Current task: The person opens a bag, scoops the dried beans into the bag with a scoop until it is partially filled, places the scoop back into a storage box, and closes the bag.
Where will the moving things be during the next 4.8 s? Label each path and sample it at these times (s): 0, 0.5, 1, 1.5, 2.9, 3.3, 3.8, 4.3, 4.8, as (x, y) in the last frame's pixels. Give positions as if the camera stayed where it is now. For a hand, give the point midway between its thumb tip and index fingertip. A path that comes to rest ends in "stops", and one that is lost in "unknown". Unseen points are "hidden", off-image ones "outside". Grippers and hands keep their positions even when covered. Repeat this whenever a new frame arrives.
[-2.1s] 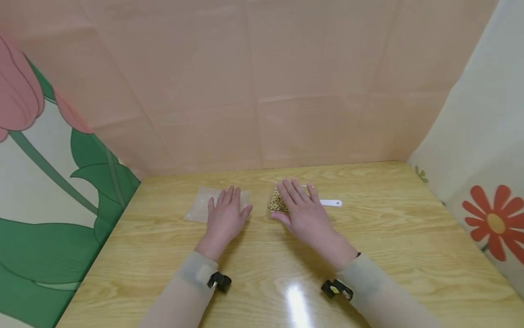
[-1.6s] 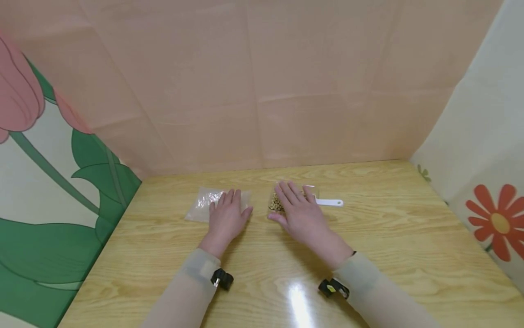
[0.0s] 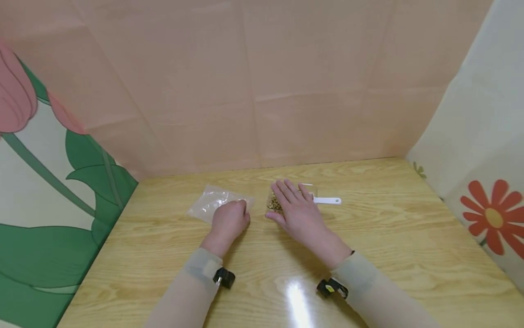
clear plastic zip bag: (219, 204) (220, 201) (229, 198) (236, 196) (235, 204) stops
left hand: (254, 215) (248, 211) (254, 200) (262, 200) (272, 207) stops
right hand: (279, 200) (276, 200) (271, 195) (269, 193) (269, 199) stops

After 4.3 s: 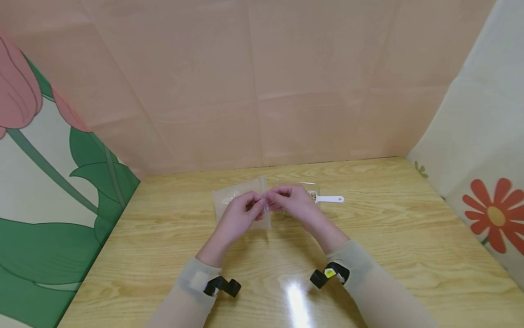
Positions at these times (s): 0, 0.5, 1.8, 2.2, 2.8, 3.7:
left hand: (275, 205) (274, 204) (257, 196) (259, 196) (258, 192) (249, 191)
right hand: (276, 195) (275, 196) (278, 196) (275, 199) (278, 196) (287, 192)

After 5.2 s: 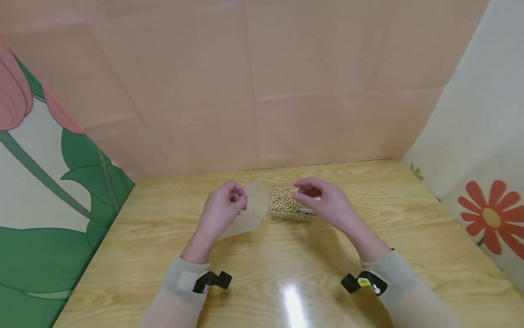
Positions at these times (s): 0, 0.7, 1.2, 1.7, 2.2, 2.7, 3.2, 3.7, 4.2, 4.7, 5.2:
white plastic scoop: (319, 201) (319, 201) (319, 201) (315, 200) (315, 201) (315, 201) (315, 201) (315, 201) (315, 199) (312, 193) (312, 192)
right hand: (304, 192) (331, 193) (332, 198) (332, 204) (331, 205) (331, 205) (330, 204) (329, 203) (331, 200) (332, 193) (335, 192)

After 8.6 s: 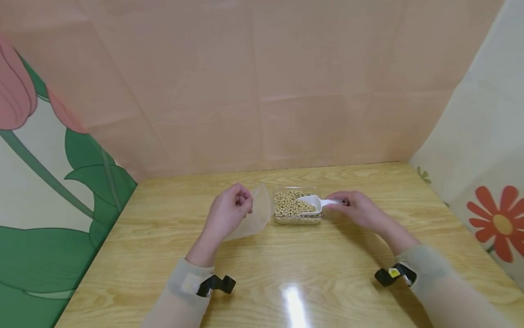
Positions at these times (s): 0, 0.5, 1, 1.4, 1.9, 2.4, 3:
white plastic scoop: (318, 204) (316, 198) (316, 196) (310, 194) (291, 195) (282, 198) (279, 197)
right hand: (336, 204) (338, 199) (338, 197) (331, 197) (313, 197) (304, 197) (301, 197)

